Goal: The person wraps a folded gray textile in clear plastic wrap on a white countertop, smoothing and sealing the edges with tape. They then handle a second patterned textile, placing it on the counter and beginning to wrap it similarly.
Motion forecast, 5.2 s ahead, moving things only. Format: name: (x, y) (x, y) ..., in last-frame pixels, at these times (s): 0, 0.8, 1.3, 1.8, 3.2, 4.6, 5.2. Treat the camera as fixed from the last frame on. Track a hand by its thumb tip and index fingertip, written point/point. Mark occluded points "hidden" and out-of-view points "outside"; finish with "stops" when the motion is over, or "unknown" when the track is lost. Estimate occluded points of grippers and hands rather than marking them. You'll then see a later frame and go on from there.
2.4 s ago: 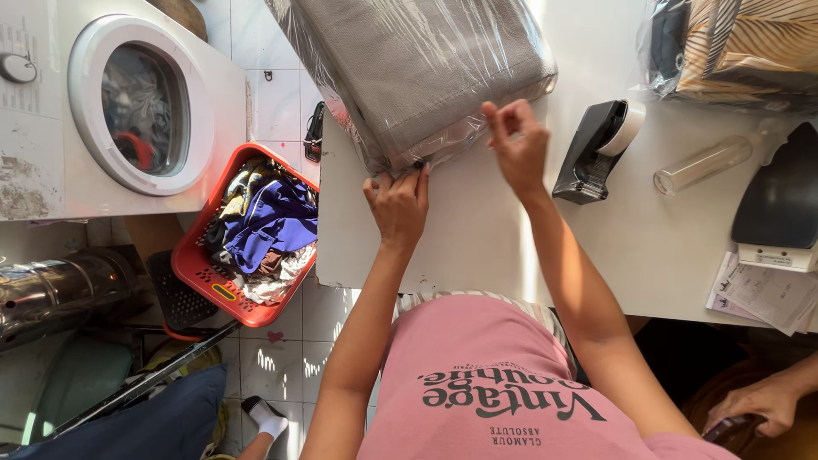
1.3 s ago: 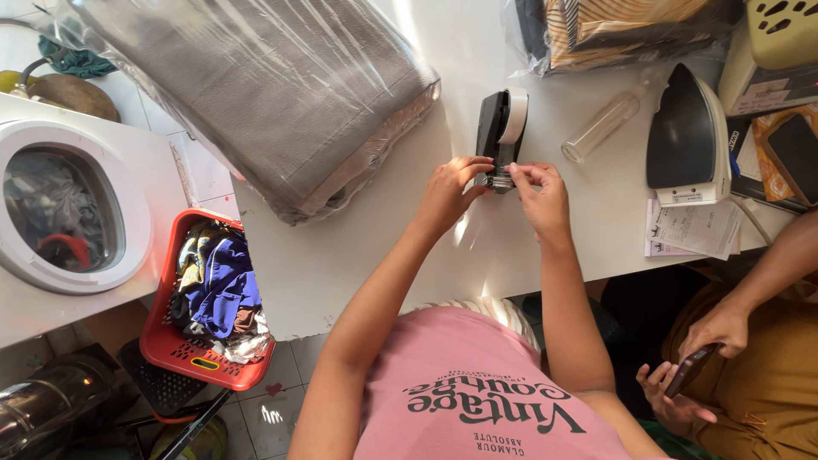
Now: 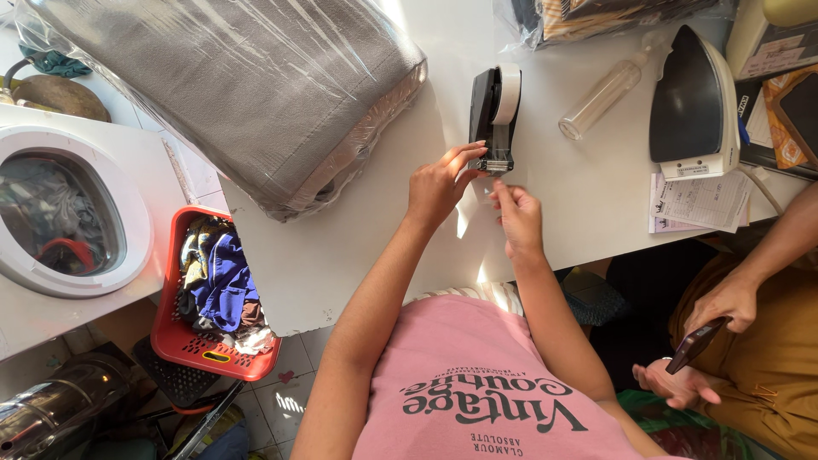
folded gray textile in clear plastic wrap: (249, 84) (249, 84) (249, 84) (249, 84) (267, 118) (267, 113) (265, 105)
strip of clear tape: (496, 176) (416, 212) (379, 250) (347, 239) (330, 201) (338, 191) hidden
left hand: (483, 173)/(480, 150) (398, 222)/(399, 214) (377, 254)/(372, 247) (335, 255)/(314, 239) (336, 207)/(308, 169) (339, 195)/(331, 185) (342, 178)/(321, 147)
right hand: (496, 177)/(489, 197) (432, 208)/(411, 225) (383, 255)/(385, 239) (362, 231)/(364, 217) (344, 200)/(334, 197) (347, 197)/(341, 193) (350, 189)/(342, 186)

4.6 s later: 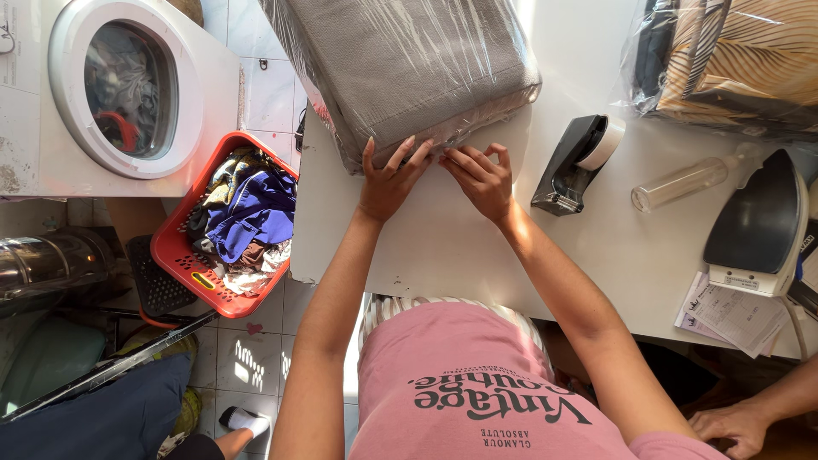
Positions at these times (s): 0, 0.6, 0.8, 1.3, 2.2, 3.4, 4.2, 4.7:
folded gray textile in clear plastic wrap: (406, 64) (408, 56) (410, 56) (410, 54) (409, 55) (405, 50) (403, 51) (390, 49)
left hand: (434, 159)/(433, 147) (443, 146)/(445, 109) (442, 147)/(446, 111) (438, 147)/(446, 109) (440, 151)/(444, 113) (423, 145)/(438, 106) (423, 135)/(434, 104) (430, 141)/(425, 106)
right hand: (442, 163)/(440, 156) (448, 157)/(443, 151) (449, 154)/(446, 146) (470, 106)/(470, 100) (446, 178)/(440, 148) (433, 140)/(434, 132) (464, 91)/(472, 86) (456, 163)/(450, 170)

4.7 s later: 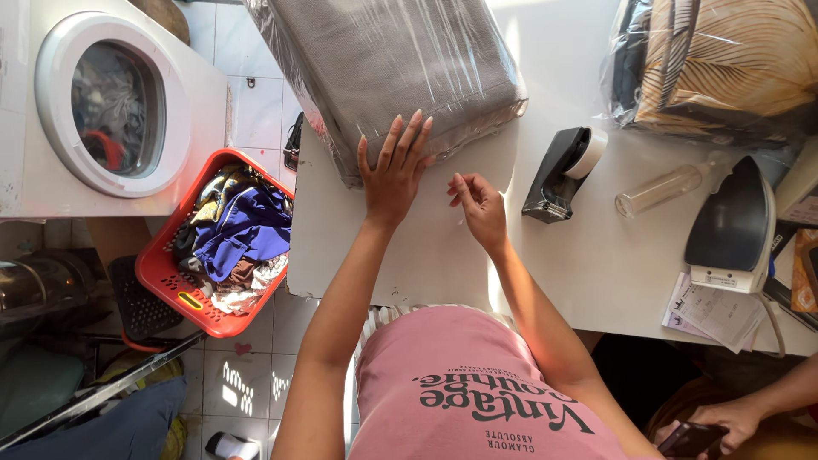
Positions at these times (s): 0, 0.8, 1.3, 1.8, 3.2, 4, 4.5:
folded gray textile in clear plastic wrap: (390, 69) (380, 78) (363, 80) (371, 78) stops
strip of clear tape: hidden hidden hidden hidden (563, 221) (542, 229) (542, 225)
left hand: (431, 155)/(427, 122) (325, 165)/(301, 135) (288, 165)/(276, 144) (483, 206)/(492, 183) (554, 213)/(558, 188) (530, 225)/(538, 187) (526, 227)/(525, 217)
right hand: (457, 175)/(450, 183) (491, 118)/(512, 96) (486, 146)/(481, 126) (580, 207)/(578, 203) (564, 225)/(555, 231) (543, 228)/(537, 234) (559, 227)/(535, 231)

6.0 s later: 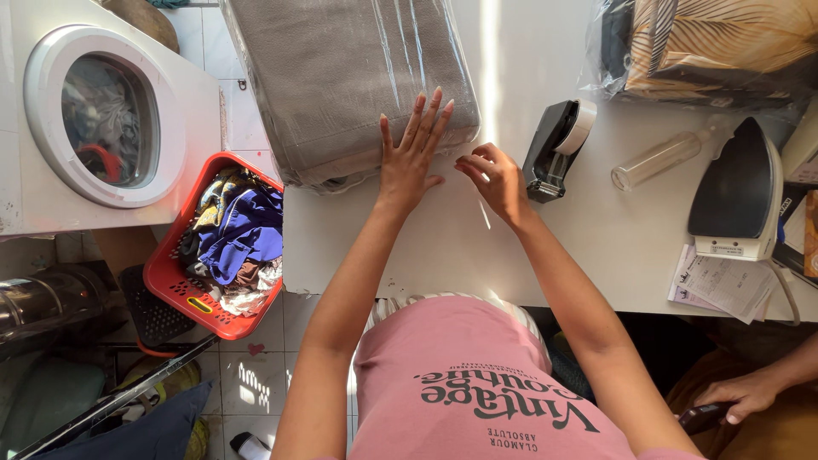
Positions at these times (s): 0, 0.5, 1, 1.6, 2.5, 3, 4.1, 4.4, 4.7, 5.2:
folded gray textile in clear plastic wrap: (351, 79) (354, 75) (354, 71) (356, 65) (351, 61) (338, 52) (313, 46) (334, 43) (326, 21) (330, 15)
strip of clear tape: (452, 164) (454, 151) (456, 147) (455, 142) hidden hidden hidden hidden hidden hidden
left hand: (443, 189)/(452, 105) (461, 154)/(456, 90) (464, 148)/(456, 94) (461, 144)/(455, 95) (437, 133)/(449, 99) (314, 145)/(298, 113) (290, 168)/(245, 140) (203, 46)/(158, 21) (246, 105)/(201, 89) (284, 97)/(273, 63)
right hand: (456, 165)/(459, 158) (455, 152)/(458, 146) (459, 152)/(462, 143) (467, 142)/(460, 138) (480, 113)/(492, 113) (458, 108)/(489, 65) (364, 198)/(383, 145) (367, 179)/(369, 133) (432, 115)/(426, 48) (338, 118)/(365, 59)

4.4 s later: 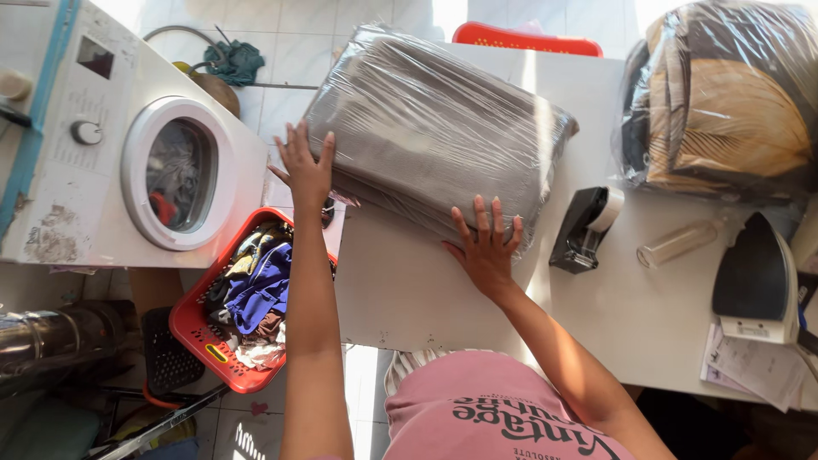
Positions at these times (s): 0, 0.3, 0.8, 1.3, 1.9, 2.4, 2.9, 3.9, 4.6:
folded gray textile in clear plastic wrap: (437, 134) (434, 118) (447, 116) (446, 115) (460, 134) (453, 134) (453, 139) (453, 152) (455, 152)
left hand: (332, 129)/(299, 108) (353, 174)/(318, 159) (393, 171)/(388, 145) (380, 132)/(347, 106) (387, 239)/(364, 225) (376, 252)/(378, 243) (366, 260)/(367, 251) stops
right hand: (438, 241)/(452, 203) (497, 193)/(501, 142) (430, 190)/(459, 147) (431, 194)/(445, 152) (477, 190)/(493, 158) (473, 195)/(483, 168) (454, 206)/(460, 185) (368, 255)/(373, 252) (378, 254)/(373, 245)

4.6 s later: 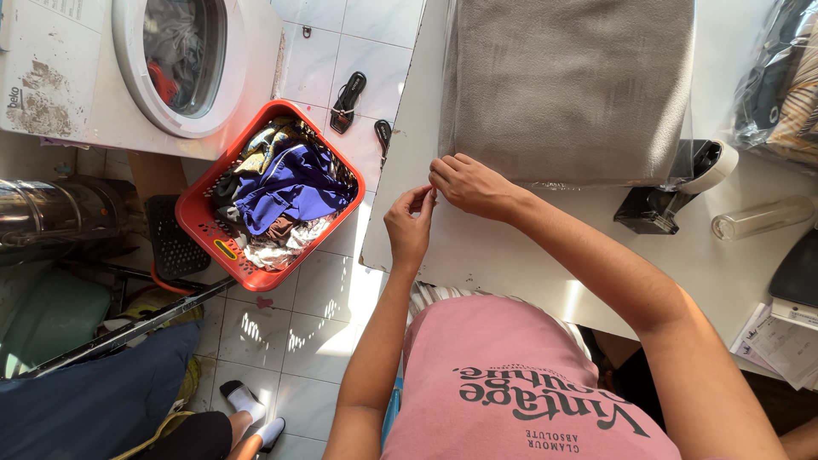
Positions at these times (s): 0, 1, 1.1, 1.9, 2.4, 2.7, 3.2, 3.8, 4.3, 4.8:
folded gray textile in clear plastic wrap: (570, 77) (574, 74) (574, 74) outside outside stops
left hand: (431, 192)/(431, 186) (428, 192)/(427, 186) (423, 195)/(424, 188) outside outside outside outside stops
right hand: (445, 189)/(440, 177) (437, 175)/(436, 169) (443, 163)/(436, 163) outside outside outside stops

